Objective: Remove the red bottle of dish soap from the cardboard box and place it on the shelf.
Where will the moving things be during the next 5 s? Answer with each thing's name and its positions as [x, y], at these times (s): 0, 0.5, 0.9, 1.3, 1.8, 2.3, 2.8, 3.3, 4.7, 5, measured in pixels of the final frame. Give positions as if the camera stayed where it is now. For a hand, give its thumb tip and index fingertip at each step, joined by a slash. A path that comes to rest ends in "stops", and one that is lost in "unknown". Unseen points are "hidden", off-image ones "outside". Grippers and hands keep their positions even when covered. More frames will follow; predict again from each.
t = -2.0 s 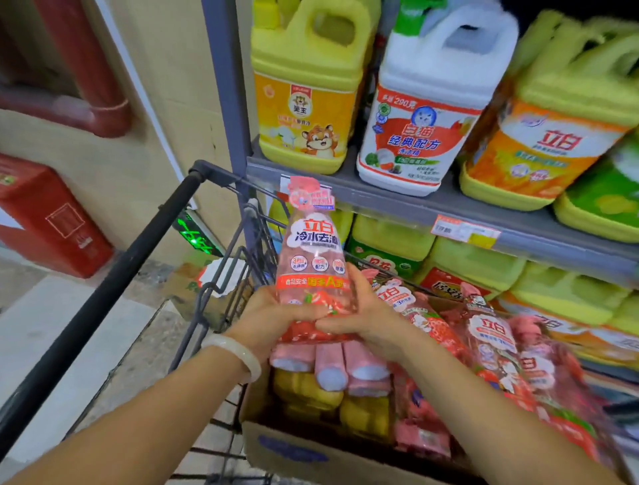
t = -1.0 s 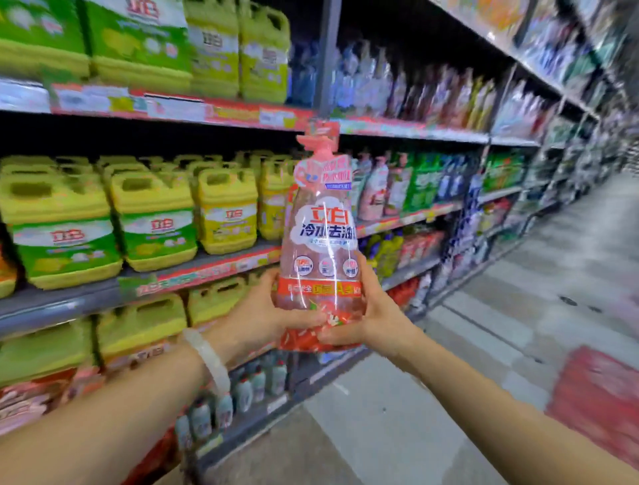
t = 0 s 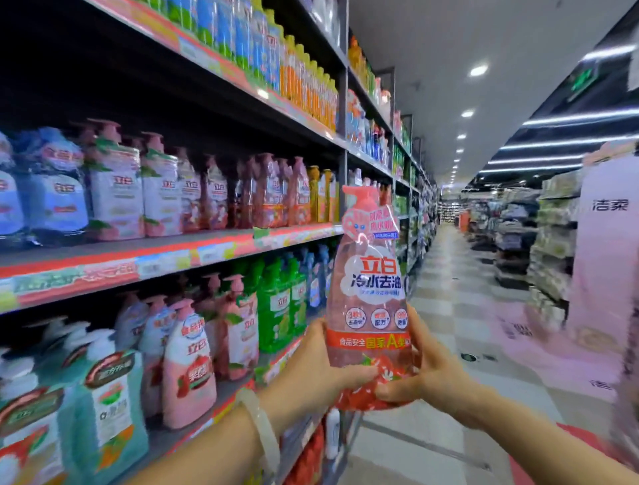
red dish soap pump bottle with tomato label: [368, 308] [332, 216] [298, 179] [288, 194] stops
left hand: [381, 375]/[348, 325] [337, 250]/[320, 231] [307, 210]/[289, 196] [296, 216]/[286, 206] [293, 218]/[278, 210] [297, 217]/[276, 206] [303, 216]/[276, 206] [303, 216]/[276, 206] [295, 221]/[275, 207] [295, 221]/[277, 207]
right hand: [382, 404]/[382, 300] [338, 258]/[337, 215] [303, 217]/[302, 184] [293, 222]/[293, 194] [297, 217]/[295, 204] [300, 215]/[304, 202] [298, 213]/[309, 193] [298, 209]/[312, 194] stops

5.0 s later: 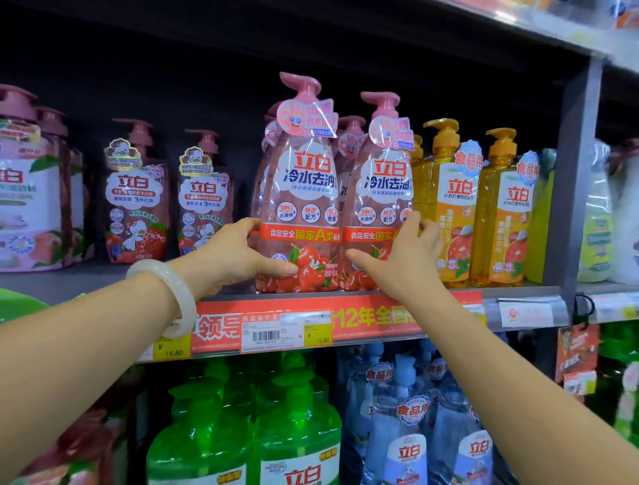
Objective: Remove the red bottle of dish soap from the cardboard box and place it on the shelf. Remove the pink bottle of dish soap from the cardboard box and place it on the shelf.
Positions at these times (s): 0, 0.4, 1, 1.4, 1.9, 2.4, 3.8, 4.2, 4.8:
left hand: [299, 271]/[280, 230] [289, 273]/[267, 210] unknown
right hand: [348, 246]/[416, 204] [326, 269]/[370, 212] unknown

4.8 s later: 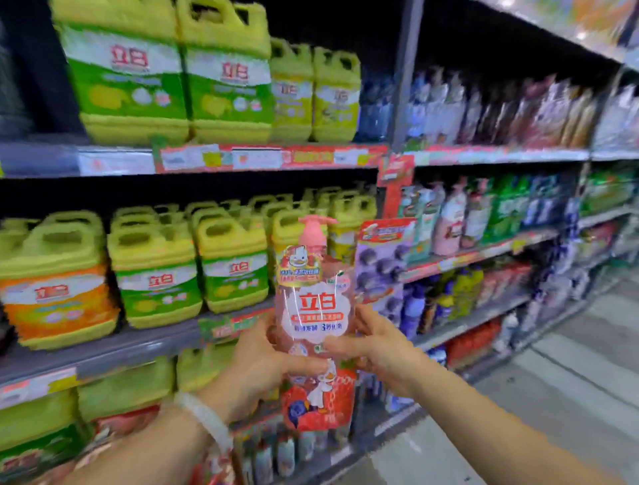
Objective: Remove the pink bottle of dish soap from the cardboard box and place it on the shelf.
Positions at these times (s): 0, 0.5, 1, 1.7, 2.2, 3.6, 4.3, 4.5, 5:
pink dish soap pump bottle with duck label: [316, 330] [570, 240] [565, 134] [516, 102] [489, 118] [483, 118] hidden hidden hidden
left hand: [327, 380]/[310, 325] [579, 269]/[558, 234] [574, 157]/[557, 139] [524, 120]/[518, 110] [505, 132]/[493, 124] [491, 137]/[481, 132] [483, 144]/[468, 127] [479, 208]/[457, 191] [420, 393]/[371, 367]
right hand: [320, 350]/[324, 311] [577, 252]/[572, 231] [569, 144]/[567, 138] [521, 111]/[522, 106] [496, 123]/[490, 121] [487, 131]/[487, 126] [480, 146]/[471, 129] [474, 203]/[456, 187] [401, 367]/[349, 339]

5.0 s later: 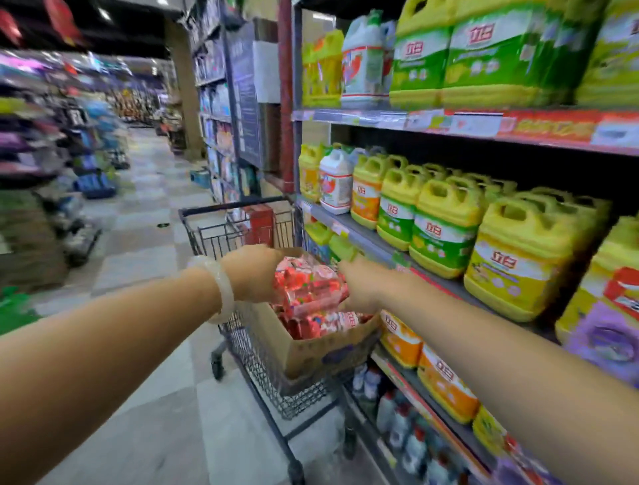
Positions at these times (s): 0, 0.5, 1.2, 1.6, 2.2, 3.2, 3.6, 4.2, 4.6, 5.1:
pink dish soap pump bottle with duck label: hidden [307, 284] [310, 298] [319, 285] [333, 247] hidden hidden hidden hidden hidden
left hand: [285, 293]/[296, 259] [281, 266]/[279, 255] [306, 273]/[309, 271] [308, 277]/[310, 278] [316, 258]/[338, 256] unknown
right hand: [327, 309]/[340, 269] [318, 282]/[329, 269] [310, 282]/[353, 289] [318, 280]/[346, 286] [330, 243]/[347, 245] unknown

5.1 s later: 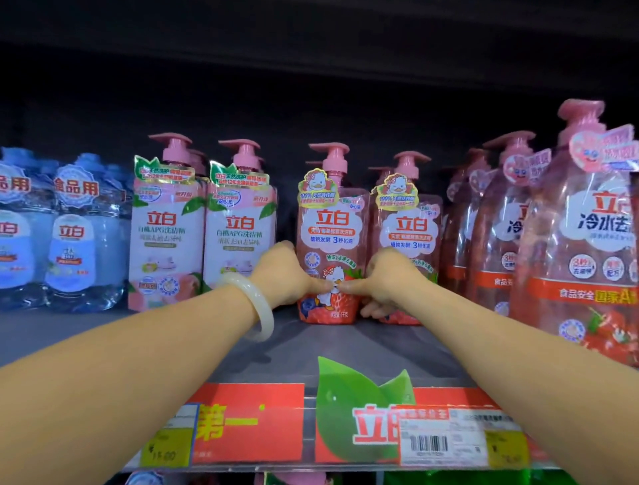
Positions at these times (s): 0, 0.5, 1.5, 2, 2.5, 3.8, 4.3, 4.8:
left hand: [333, 285]/[302, 260] [327, 297]/[300, 269] unknown

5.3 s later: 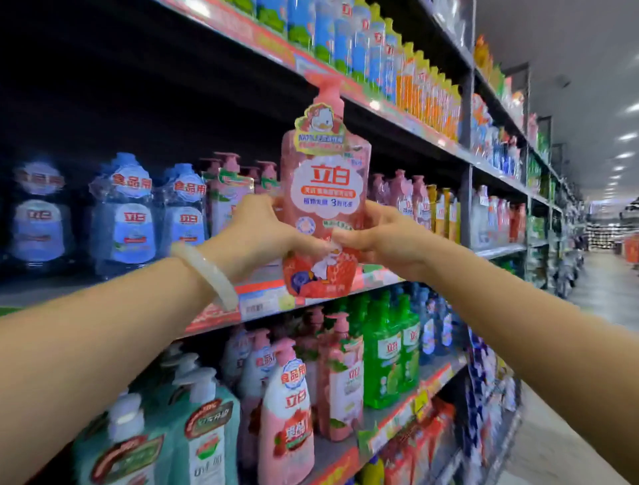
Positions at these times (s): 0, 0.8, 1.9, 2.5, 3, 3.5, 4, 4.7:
pink dish soap pump bottle with duck label: [323, 195] [366, 219] [372, 221] [381, 220] [402, 226] hidden hidden hidden
left hand: [332, 252]/[319, 218] [375, 242]/[351, 230] [376, 243]/[354, 226] [368, 242]/[346, 226] [300, 285]/[272, 259] unknown
right hand: [331, 238]/[328, 216] [365, 237]/[360, 227] [363, 234]/[359, 228] [365, 236]/[364, 228] [290, 285]/[277, 247] unknown

